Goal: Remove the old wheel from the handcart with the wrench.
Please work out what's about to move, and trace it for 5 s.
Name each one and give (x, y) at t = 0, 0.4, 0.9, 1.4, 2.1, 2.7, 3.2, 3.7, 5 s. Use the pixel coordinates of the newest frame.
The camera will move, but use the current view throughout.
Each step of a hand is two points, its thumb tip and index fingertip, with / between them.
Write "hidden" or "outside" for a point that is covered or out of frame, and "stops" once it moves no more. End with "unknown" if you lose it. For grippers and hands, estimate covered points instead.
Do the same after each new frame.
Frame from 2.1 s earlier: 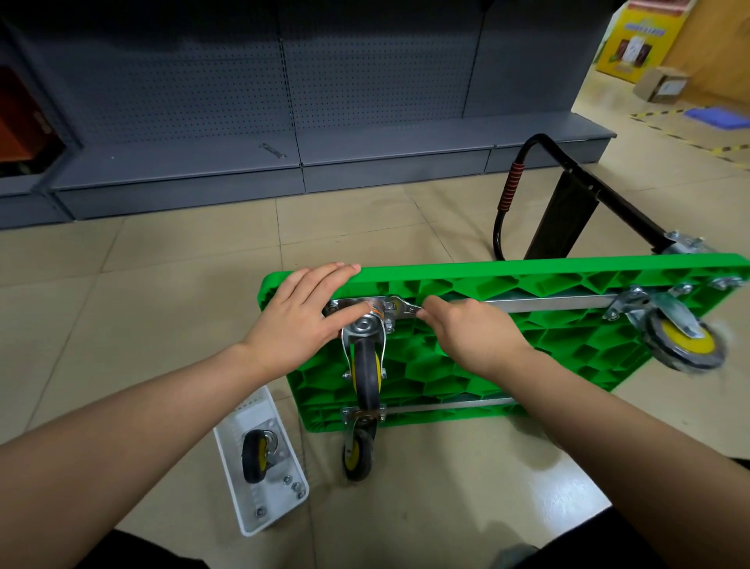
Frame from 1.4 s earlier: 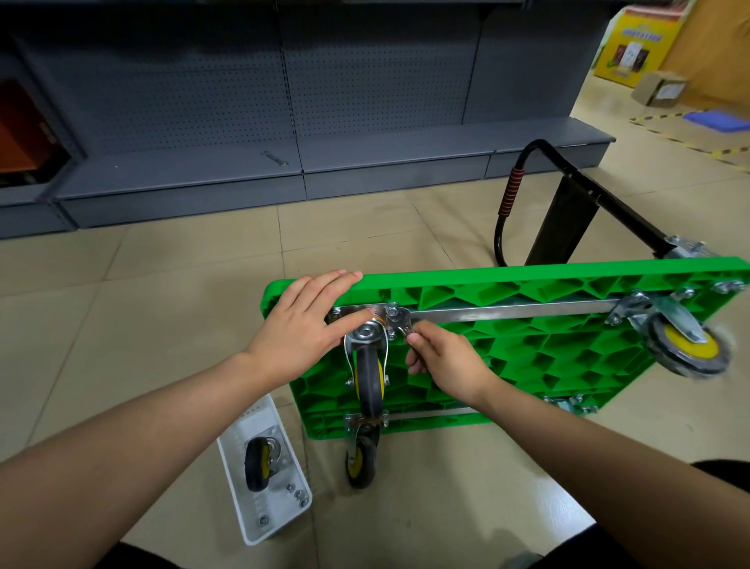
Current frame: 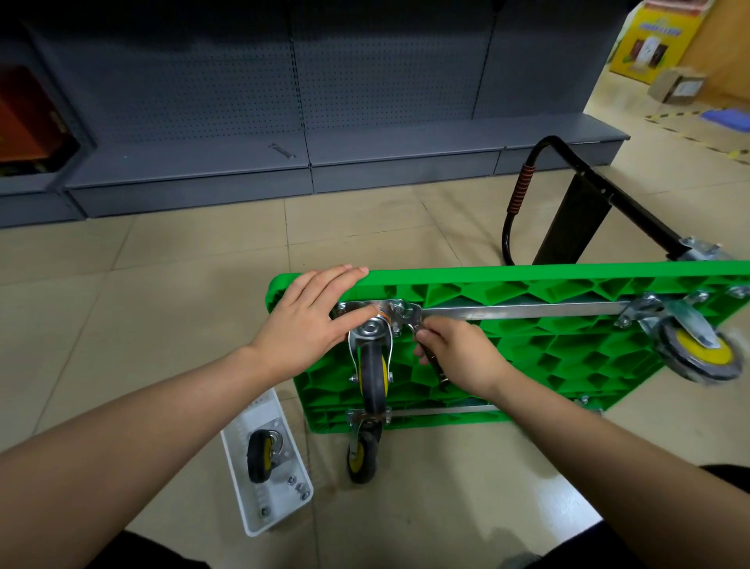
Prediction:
silver open-end wrench: (429, 350) (408, 353) (439, 336) (453, 336) (410, 354) (467, 314) (418, 356) (404, 347) (412, 355)
right hand: (421, 332)/(424, 352) (408, 337)/(405, 353) (421, 320)/(426, 326) (438, 328)/(446, 339) (408, 331)/(409, 348) (444, 325)/(443, 319) (412, 333)/(412, 349) (402, 330)/(399, 346) (407, 329)/(407, 348)

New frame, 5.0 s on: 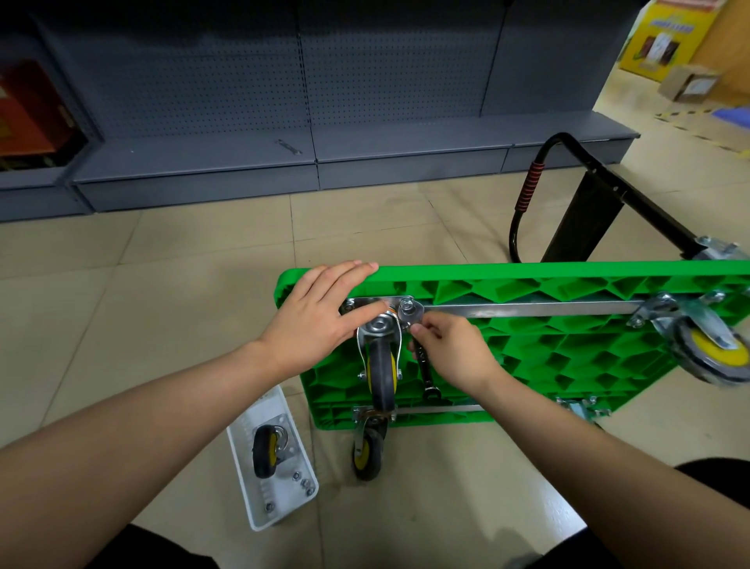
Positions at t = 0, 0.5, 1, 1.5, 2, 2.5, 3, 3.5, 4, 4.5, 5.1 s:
silver open-end wrench: (421, 352) (447, 331) (453, 342) (415, 346) (464, 326) (447, 346) (415, 350) (437, 337) (443, 338) (413, 348) (467, 325)
right hand: (416, 326)/(416, 345) (427, 317)/(435, 319) (442, 321)/(447, 339) (414, 323)/(415, 340) (427, 320)/(435, 319) (435, 320)/(441, 340) (412, 324)/(419, 344) (418, 316)/(426, 331) (426, 320)/(436, 341) (411, 320)/(413, 342) (431, 320)/(444, 322)

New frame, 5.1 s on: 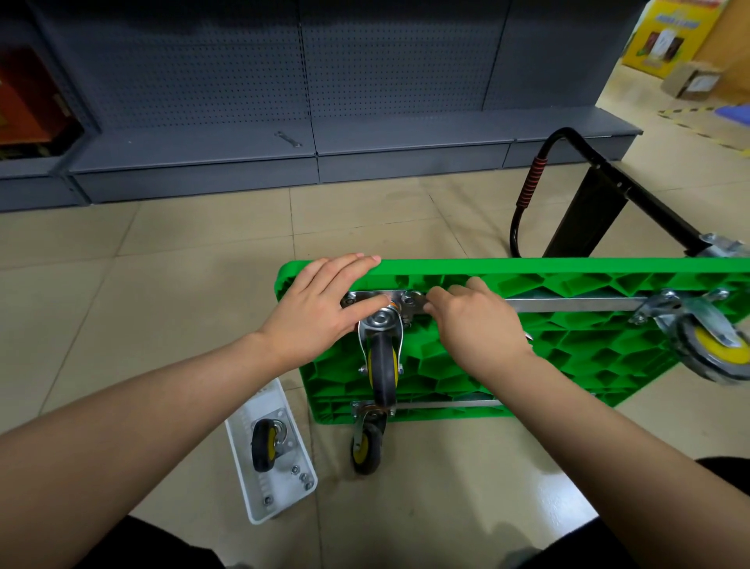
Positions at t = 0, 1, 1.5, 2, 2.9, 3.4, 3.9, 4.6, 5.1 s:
silver open-end wrench: (469, 320) (413, 339) (469, 321) (421, 342) (478, 324) (421, 339) (419, 341) (450, 340) (417, 342)
right hand: (433, 315)/(446, 317) (412, 311)/(414, 328) (443, 321)/(449, 318) (418, 312)/(421, 334) (443, 314)/(452, 313) (419, 313)/(422, 332) (416, 311)/(425, 334) (437, 311)/(449, 331) (416, 313)/(425, 335)

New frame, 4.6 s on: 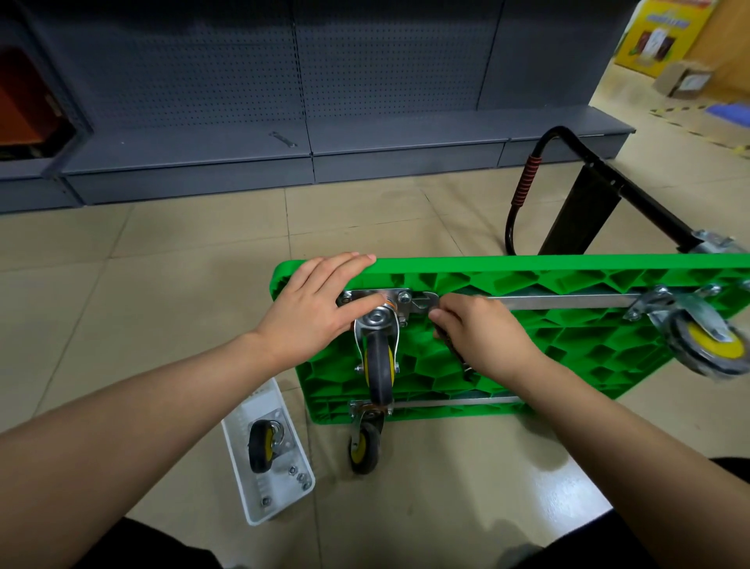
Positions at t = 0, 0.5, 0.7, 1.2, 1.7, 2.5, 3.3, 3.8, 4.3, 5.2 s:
silver open-end wrench: (446, 338) (414, 340) (415, 336) (460, 321) (417, 342) (465, 319) (410, 337) (465, 318) (427, 344) (458, 324)
right hand: (432, 310)/(445, 329) (412, 312)/(421, 334) (412, 309)/(418, 328) (427, 308)/(440, 312) (414, 314)/(417, 335) (427, 310)/(440, 311) (410, 308)/(408, 322) (438, 327)/(443, 323) (419, 314)/(421, 336) (433, 307)/(441, 307)

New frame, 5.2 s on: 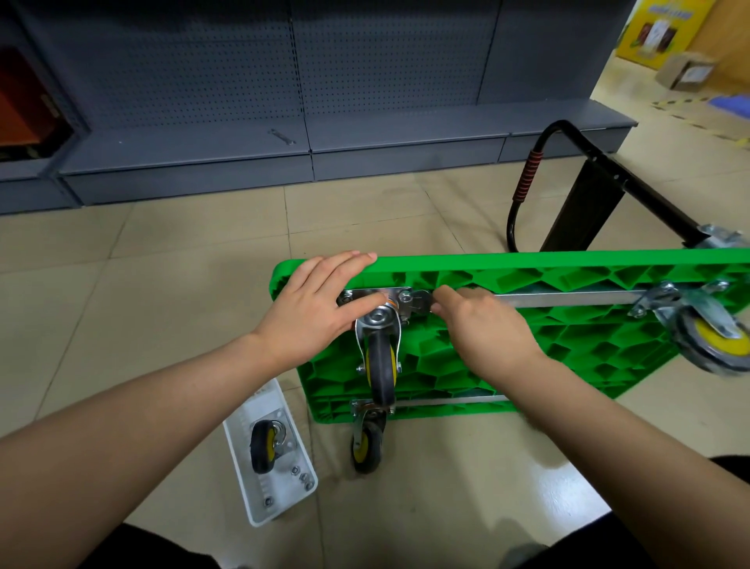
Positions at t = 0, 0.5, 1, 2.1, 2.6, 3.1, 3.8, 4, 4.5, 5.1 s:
silver open-end wrench: (461, 323) (440, 340) (438, 341) (423, 352) (422, 354) (422, 352) (429, 353) (445, 356) (525, 402) (485, 499)
small steel hex nut: (404, 297) (405, 297) (404, 299) (403, 298) (402, 299) (400, 299) (404, 301) (420, 305) (495, 350) (473, 466)
left hand: (353, 302)/(380, 285) (355, 302)/(379, 284) (353, 303)/(381, 284) (354, 302)/(380, 285) (356, 301)/(381, 285) (354, 302)/(381, 284) (351, 304)/(381, 285) (344, 312)/(383, 286) (462, 350)/(458, 347) (434, 449)/(446, 455)
right hand: (435, 306)/(443, 305) (411, 282)/(402, 310) (406, 288)/(406, 308) (404, 293)/(405, 305) (402, 294)/(397, 306) (401, 291)/(398, 305) (403, 299)/(401, 311) (419, 297)/(414, 314) (496, 337)/(488, 356) (474, 465)/(471, 473)

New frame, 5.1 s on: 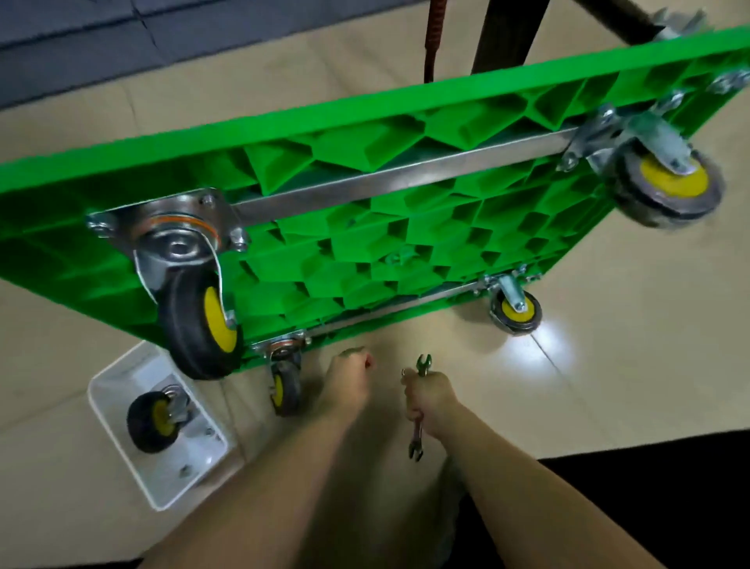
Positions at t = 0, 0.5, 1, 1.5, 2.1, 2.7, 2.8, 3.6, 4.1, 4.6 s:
silver open-end wrench: (420, 407) (424, 416) (423, 359) (324, 305) (281, 292) (280, 287) (278, 288) (288, 288) (281, 288) (289, 288)
left hand: (359, 372)/(372, 375) (364, 387)/(368, 391) (379, 323)/(386, 331) (156, 225)/(162, 235) (135, 275)/(137, 195) (143, 265)/(138, 191) (142, 266)/(137, 191) (142, 264)/(138, 198) (144, 258)/(140, 198) (139, 245)/(134, 186)
right hand: (406, 376)/(402, 385) (400, 384)/(405, 403) (407, 324)/(407, 328) (292, 269)/(300, 289) (266, 267)/(262, 288) (267, 264)/(276, 290) (268, 265)/(275, 291) (269, 267)/(280, 288) (267, 263)/(277, 299) (264, 274)/(280, 297)

